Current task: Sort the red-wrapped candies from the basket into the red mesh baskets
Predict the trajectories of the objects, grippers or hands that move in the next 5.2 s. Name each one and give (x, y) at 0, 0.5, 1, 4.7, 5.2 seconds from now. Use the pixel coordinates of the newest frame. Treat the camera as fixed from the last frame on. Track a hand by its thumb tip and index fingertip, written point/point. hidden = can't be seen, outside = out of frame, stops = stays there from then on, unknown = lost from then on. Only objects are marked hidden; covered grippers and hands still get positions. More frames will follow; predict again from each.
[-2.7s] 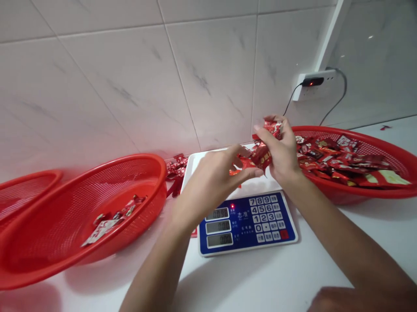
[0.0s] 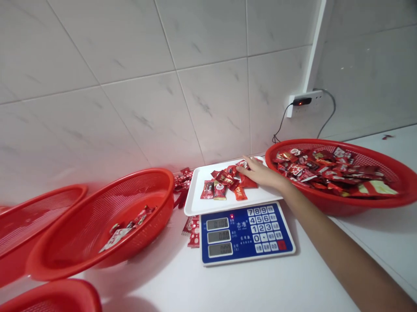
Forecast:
pile of red-wrapped candies: (228, 181) (236, 179) (238, 182) (141, 223) hidden
right hand: (236, 167)/(242, 156) (226, 158)/(236, 153) unknown

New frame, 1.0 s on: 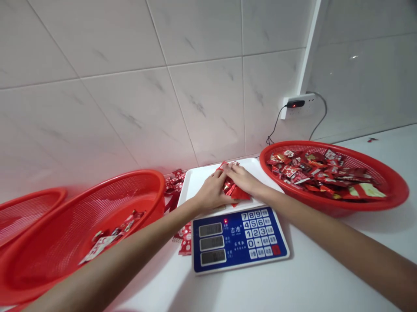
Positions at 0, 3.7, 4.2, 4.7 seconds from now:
pile of red-wrapped candies: (232, 186) (125, 235) hidden hidden
left hand: (240, 202)/(234, 166) (177, 208)/(177, 212) unknown

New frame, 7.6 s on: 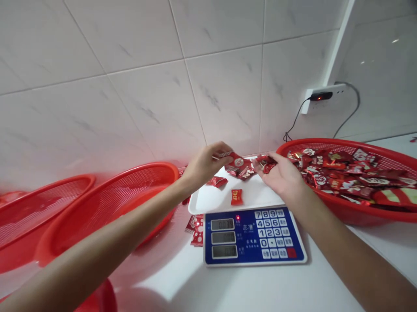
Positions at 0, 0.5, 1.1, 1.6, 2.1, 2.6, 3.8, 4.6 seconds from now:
bunch of red-wrapped candies: (265, 163) (272, 155) (246, 171) (238, 178) stops
red candy with white emblem: (237, 161) (255, 189) stops
red and white wrapped candies: hidden hidden hidden hidden (345, 136) (250, 153) (296, 174) (235, 180)
small orange candy packet: hidden hidden hidden hidden hidden hidden (313, 168) (318, 154)
left hand: (233, 159)/(234, 159) (206, 144)/(203, 146) (253, 182)/(253, 164) (238, 171)/(231, 156) (216, 172)/(216, 171) (216, 172)/(213, 171) (291, 177)/(305, 176) (249, 161)/(248, 157)
right hand: (264, 150)/(270, 153) (274, 143)/(280, 144) (246, 153)/(239, 159) (313, 169)/(312, 153) (331, 150)/(340, 134) (241, 166)/(244, 155) (293, 140)/(293, 140) (315, 138)/(325, 136)

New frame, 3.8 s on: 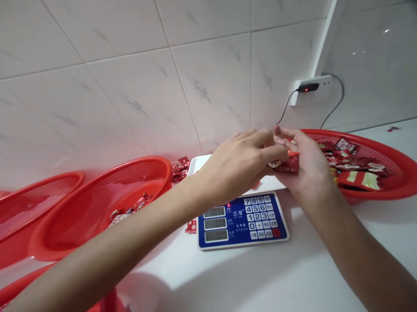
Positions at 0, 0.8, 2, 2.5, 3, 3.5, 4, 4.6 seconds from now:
bunch of red-wrapped candies: (228, 169) (228, 169) (228, 169) (228, 169) (226, 170) (236, 170) (236, 168) (230, 155)
red and white wrapped candies: (279, 162) (225, 171) (225, 171) (225, 171) (225, 171) hidden hidden hidden
small orange candy packet: (293, 156) (299, 143) (292, 149) (286, 147) hidden hidden hidden hidden
left hand: (272, 165)/(284, 163) (236, 151)/(235, 148) unknown
right hand: (276, 130)/(276, 130) (297, 129)/(305, 126) (292, 128)/(298, 127) (281, 132)/(287, 126) (238, 153)/(237, 149) (229, 143)/(226, 154) (232, 139)/(237, 145) (250, 164)/(251, 155)

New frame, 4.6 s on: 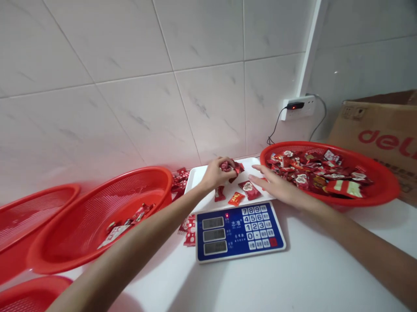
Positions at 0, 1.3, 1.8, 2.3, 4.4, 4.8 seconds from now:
bunch of red-wrapped candies: (228, 167) (83, 188) hidden hidden (63, 308) (63, 308)
shiny red and yellow candy packet: hidden hidden hidden hidden (253, 161) (241, 163)
dark red candy packet: hidden hidden hidden hidden (253, 141) (232, 164)
left hand: (236, 174)/(235, 170) (129, 180)/(123, 173) unknown
right hand: (247, 176)/(248, 167) (226, 194)/(222, 179) (229, 188)/(226, 184) (290, 180)/(285, 156) (240, 145)/(247, 144) (231, 170)/(231, 160)

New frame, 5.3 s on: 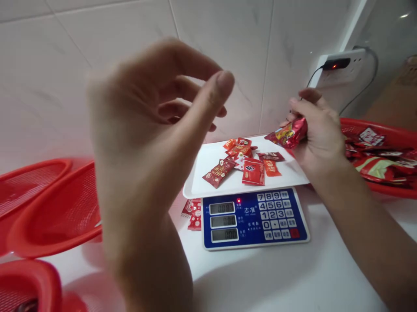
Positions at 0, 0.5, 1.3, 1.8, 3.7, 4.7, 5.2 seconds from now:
shiny red and yellow candy packet: (288, 133) (295, 130) (234, 172) stops
left hand: (237, 84)/(236, 90) (276, 152)/(270, 130) (251, 128)/(252, 122) (253, 129)/(257, 124) (253, 144)/(253, 135) (250, 137)/(249, 133) (250, 138)/(248, 132)
right hand: (286, 103)/(294, 96) (296, 100)/(309, 91) (316, 95)/(300, 87) (311, 98)/(300, 81) unknown

